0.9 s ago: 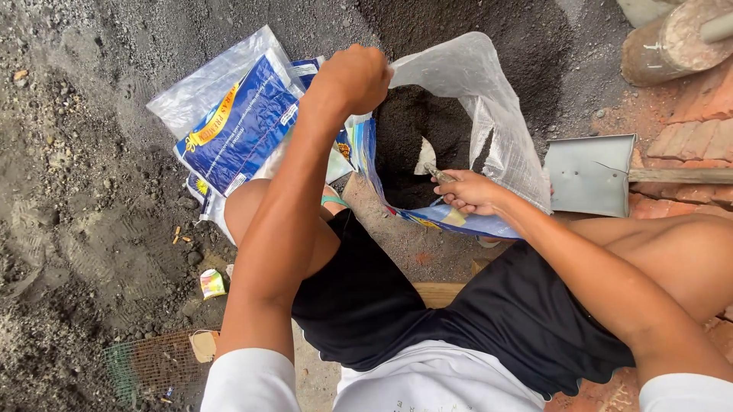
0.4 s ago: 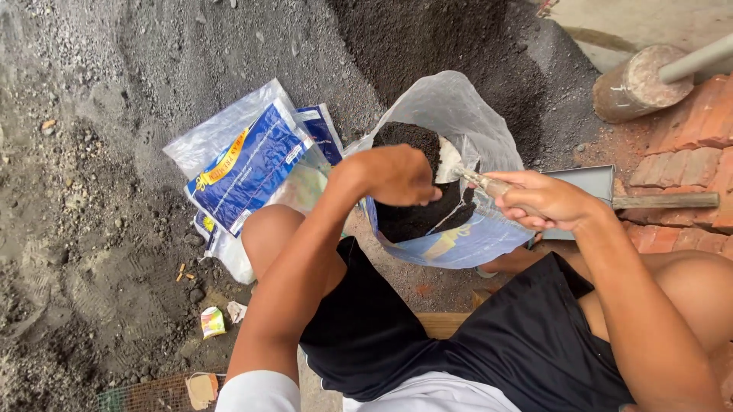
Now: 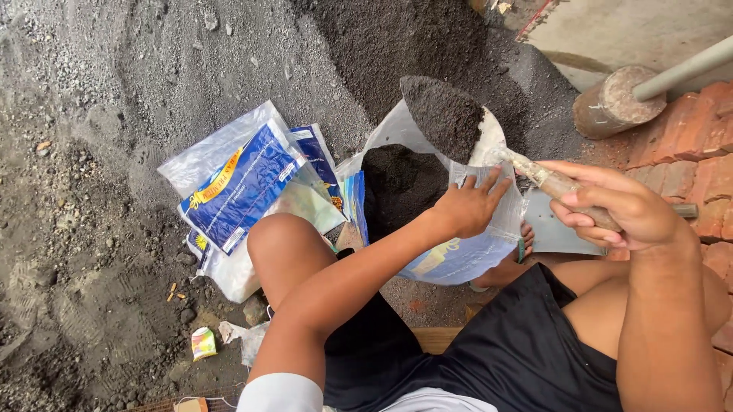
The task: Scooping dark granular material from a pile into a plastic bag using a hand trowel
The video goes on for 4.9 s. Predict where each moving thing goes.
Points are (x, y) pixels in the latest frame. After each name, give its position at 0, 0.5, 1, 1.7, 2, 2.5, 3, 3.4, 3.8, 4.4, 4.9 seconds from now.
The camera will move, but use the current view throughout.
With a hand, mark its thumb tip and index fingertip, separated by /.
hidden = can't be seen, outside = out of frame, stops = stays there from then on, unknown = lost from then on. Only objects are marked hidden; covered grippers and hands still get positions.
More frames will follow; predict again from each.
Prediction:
metal hand trowel with wooden handle: (498, 151) (510, 135) (506, 93) (464, 180) (427, 170) (405, 181) (429, 188) (443, 179) (444, 192) (425, 223) (395, 216)
open translucent and blue plastic bag: (433, 197) (443, 189) (438, 187) (433, 189) (436, 188) (430, 189) (435, 186) (437, 190) (438, 196) (433, 190) (416, 185)
left hand: (487, 211)/(508, 181) (438, 121)/(437, 105) (394, 123)/(391, 117) (408, 98)/(404, 96) (408, 99)/(415, 103) (407, 99)/(416, 99) (390, 127)/(391, 127) (477, 123)/(503, 108) (464, 112)/(484, 99) (391, 146)/(398, 142) (376, 137)/(386, 134)
right hand: (566, 197)/(532, 165) (515, 164)/(508, 151) (509, 121)/(507, 105) (503, 214)/(491, 187) (445, 200)/(437, 174) (436, 211)/(415, 186) (453, 208)/(440, 193) (456, 199)/(450, 172) (458, 239)/(445, 195) (432, 251)/(434, 227) (390, 234)/(402, 223)

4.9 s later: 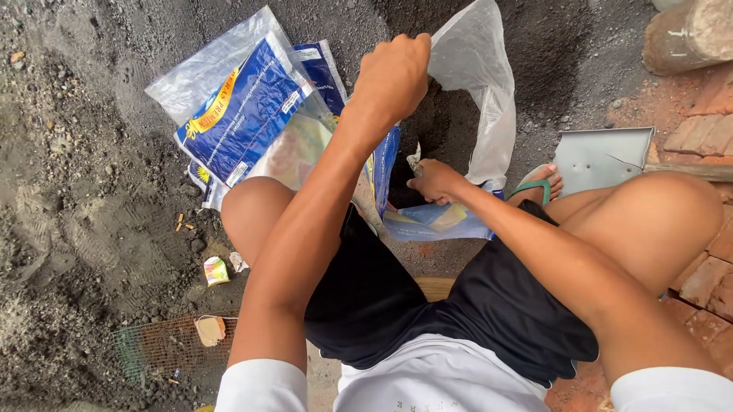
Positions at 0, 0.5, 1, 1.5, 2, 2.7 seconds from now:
metal hand trowel with wooden handle: (415, 162) (426, 161) (449, 145) (527, 119) (590, 54) outside
open translucent and blue plastic bag: (444, 132) (455, 140) (462, 149) (465, 144) (464, 148) (472, 148)
left hand: (401, 69)/(413, 65) (405, 42)/(396, 54) (421, 20)/(417, 14) (518, 195)/(509, 177) (537, 151)/(540, 125) (448, 42)/(454, 45)
right hand: (407, 184)/(422, 170) (429, 189)/(426, 178) (479, 182)/(460, 162) (593, 172)/(555, 141) (671, 117)/(611, 91) (564, 17)/outside

